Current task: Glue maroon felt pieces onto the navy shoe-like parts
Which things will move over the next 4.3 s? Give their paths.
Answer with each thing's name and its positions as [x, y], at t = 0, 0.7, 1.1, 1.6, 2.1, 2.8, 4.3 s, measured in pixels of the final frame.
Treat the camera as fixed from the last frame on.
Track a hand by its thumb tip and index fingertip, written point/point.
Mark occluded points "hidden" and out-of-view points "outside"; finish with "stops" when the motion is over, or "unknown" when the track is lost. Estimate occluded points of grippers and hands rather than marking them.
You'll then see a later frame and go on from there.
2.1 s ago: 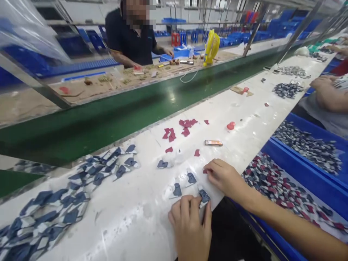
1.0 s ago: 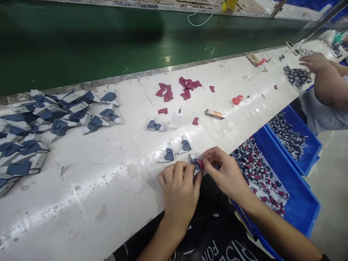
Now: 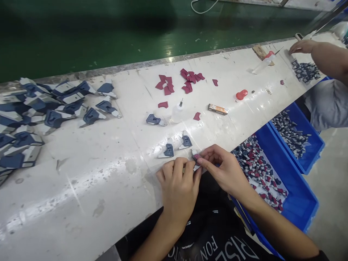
navy and gray shoe-like part: [195, 158] [195, 158] [196, 157] [195, 159] [194, 161] [203, 159] [134, 168]
maroon felt piece: [197, 157] [197, 159] [197, 159] [196, 158] [200, 158] [204, 158] [133, 165]
left hand: [197, 166]/[194, 167] [195, 168]/[201, 164] [196, 167]/[199, 170] [197, 169]/[199, 173] [194, 170]/[199, 172] [200, 168]/[206, 160] [135, 176]/[139, 173]
right hand: [197, 158]/[200, 158] [195, 156]/[200, 159] [188, 155]/[200, 158] [196, 158]/[200, 159] [189, 160]/[201, 159] [210, 132]/[206, 132] [224, 160]/[213, 157]

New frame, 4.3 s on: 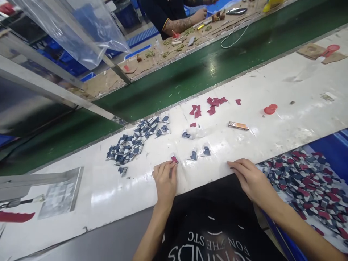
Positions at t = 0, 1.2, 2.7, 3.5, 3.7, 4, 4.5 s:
left hand: [175, 165]/[176, 164] [213, 160]/[208, 151] [207, 158]/[206, 156] [205, 157]/[207, 160] [205, 157]/[207, 162] [204, 164]/[208, 158] [208, 171]/[207, 158]
right hand: [237, 169]/[226, 165] [213, 150]/[217, 151] [207, 150]/[212, 155] [206, 149]/[211, 154] stops

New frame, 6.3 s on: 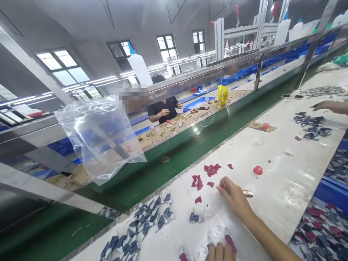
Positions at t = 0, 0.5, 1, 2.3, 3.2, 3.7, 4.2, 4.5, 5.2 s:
navy and gray shoe-like part: [232, 235] [231, 230] [230, 232] [224, 235] [228, 228] stops
navy and gray shoe-like part: hidden hidden hidden hidden [226, 256] outside outside outside outside
maroon felt piece: [232, 235] [231, 229] [230, 230] hidden [229, 226] stops
maroon felt piece: hidden [244, 227] [245, 233] [245, 254] [232, 247] [232, 258] [234, 256] [235, 254] outside
right hand: [217, 184]/[219, 188] [243, 228]/[244, 237] [242, 229]/[243, 235] [240, 243]/[241, 250] [228, 237]/[230, 241] [230, 252]/[236, 257] [232, 253]/outside [232, 258]/outside [239, 260]/outside

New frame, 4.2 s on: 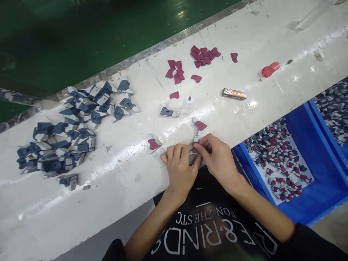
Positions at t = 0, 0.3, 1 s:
navy and gray shoe-like part: [193, 150] [198, 149] [210, 154]
maroon felt piece: [199, 146] [200, 145] [209, 156]
left hand: [197, 151]/[194, 153] [198, 153]/[198, 149] [211, 162]/[205, 159]
right hand: [196, 144]/[199, 149] [198, 148]/[200, 151] [208, 153]/[216, 165]

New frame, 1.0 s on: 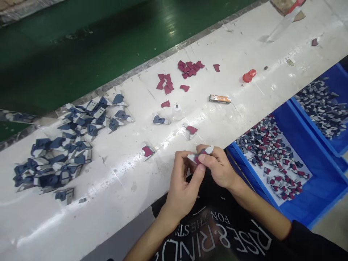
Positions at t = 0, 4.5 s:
navy and gray shoe-like part: [200, 155] [221, 127]
maroon felt piece: [198, 157] [222, 128]
right hand: [197, 154]/[206, 165] [220, 125]/[224, 135]

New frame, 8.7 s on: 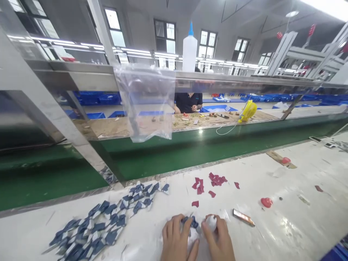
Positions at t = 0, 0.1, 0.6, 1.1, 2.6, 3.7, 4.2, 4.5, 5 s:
small clear glue bottle: [211, 223] [219, 226] [246, 254] [255, 250] [242, 252] [246, 248] [241, 244] [241, 246] [252, 247]
navy and gray shoe-like part: [194, 223] [198, 225] [207, 226] [214, 238] [219, 251] [219, 253] [219, 251] [219, 252] [219, 249]
navy and gray shoe-like part: hidden hidden hidden hidden hidden [196, 236] [196, 236] [196, 236] [201, 245]
left hand: [189, 234]/[191, 217] [194, 237]/[197, 221] [205, 236]/[206, 216] [214, 245]/[212, 231] [223, 260]/[216, 255] [221, 260]/[216, 255] [222, 260]/[216, 255] [222, 260]/[216, 255] [208, 252]/[202, 236]
right hand: [206, 218]/[206, 218] [211, 220]/[211, 222] [240, 254]/[245, 250] [248, 245]/[250, 239] [235, 244]/[239, 256] [239, 238]/[246, 254] [234, 234]/[240, 247] [234, 238]/[240, 250] [249, 235]/[248, 248]

